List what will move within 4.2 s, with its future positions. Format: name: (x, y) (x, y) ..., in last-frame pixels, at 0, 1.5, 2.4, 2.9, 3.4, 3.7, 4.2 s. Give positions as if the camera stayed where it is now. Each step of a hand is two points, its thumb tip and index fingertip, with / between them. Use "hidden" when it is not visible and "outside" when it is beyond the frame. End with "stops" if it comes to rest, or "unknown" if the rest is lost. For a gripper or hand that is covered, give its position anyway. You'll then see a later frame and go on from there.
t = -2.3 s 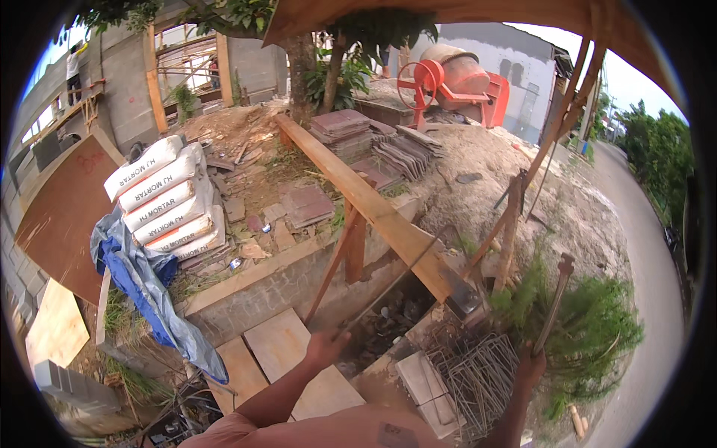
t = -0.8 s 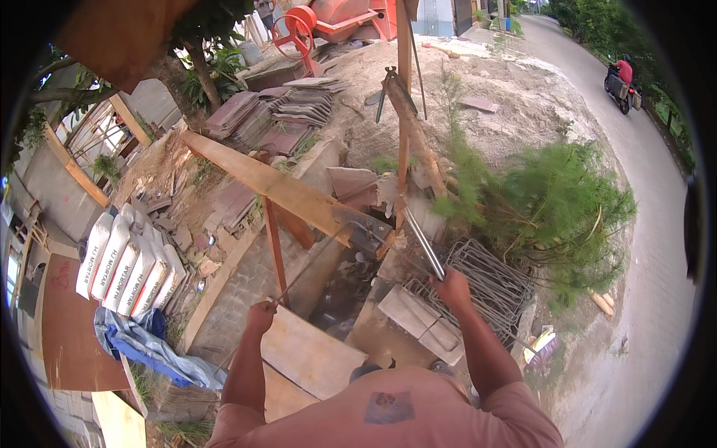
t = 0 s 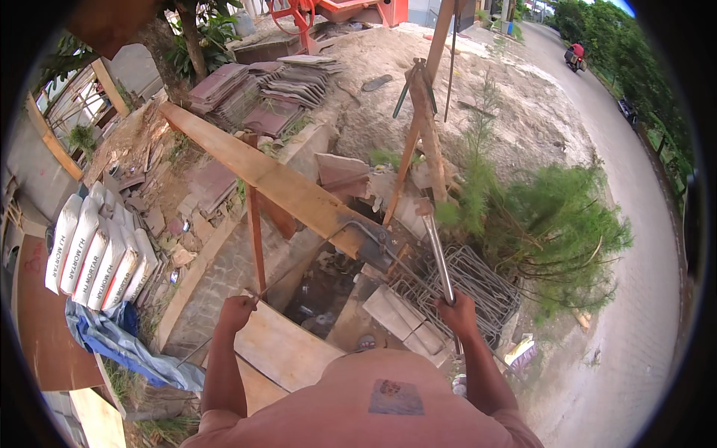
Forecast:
metal rebar bending wrench: (441, 269) (443, 275) (438, 263) (454, 251) (485, 215) (434, 182) (390, 185)
right hand: (437, 301)/(444, 300) (438, 304)/(447, 300) (447, 295)/(458, 291) (445, 282)/(455, 285) (442, 218)/(445, 229) (396, 184)/(402, 200) (367, 196)/(376, 210)

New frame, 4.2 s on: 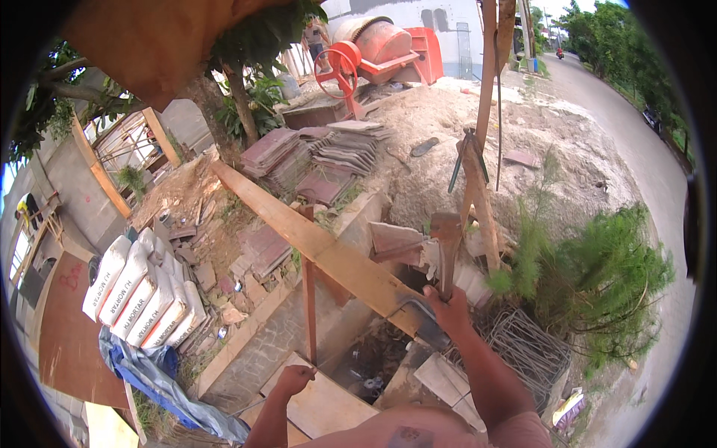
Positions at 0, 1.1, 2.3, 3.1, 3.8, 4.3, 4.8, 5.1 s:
metal rebar bending wrench: (446, 271) (433, 275) (424, 279) (426, 279) (428, 279) (430, 280) (459, 257) (500, 299)
right hand: (424, 283)/(432, 296) (417, 295)/(421, 291) (413, 299)/(415, 291) unknown

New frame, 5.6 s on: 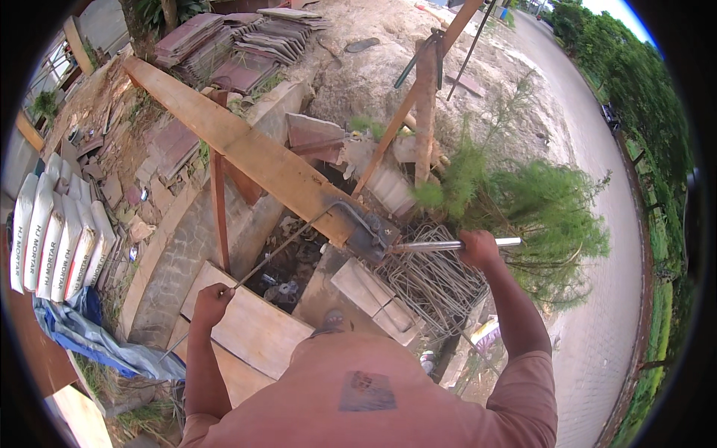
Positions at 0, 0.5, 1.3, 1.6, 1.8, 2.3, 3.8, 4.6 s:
bent steel rebar rod: (342, 203) (340, 204) (332, 198) (343, 210) (348, 209) (345, 216) (294, 198) (325, 199)
metal rebar bending wrench: (448, 245) (439, 223) (425, 212) (415, 205) (416, 205) (424, 221) (406, 301) (402, 293)
left hand: (233, 291)/(228, 292) (231, 293)/(227, 294) (254, 293)/(236, 274) (459, 365)/(463, 343) (466, 372)/(461, 357) (418, 386)/(413, 377) (245, 384)/(241, 383) (305, 318)/(292, 311)
right hand: (462, 248)/(464, 243) (452, 220)/(448, 214) (462, 203)/(466, 197) (452, 198)/(453, 194) (452, 195)/(453, 192) (462, 226)/(464, 223) (433, 340)/(426, 334) (428, 330)/(422, 324)

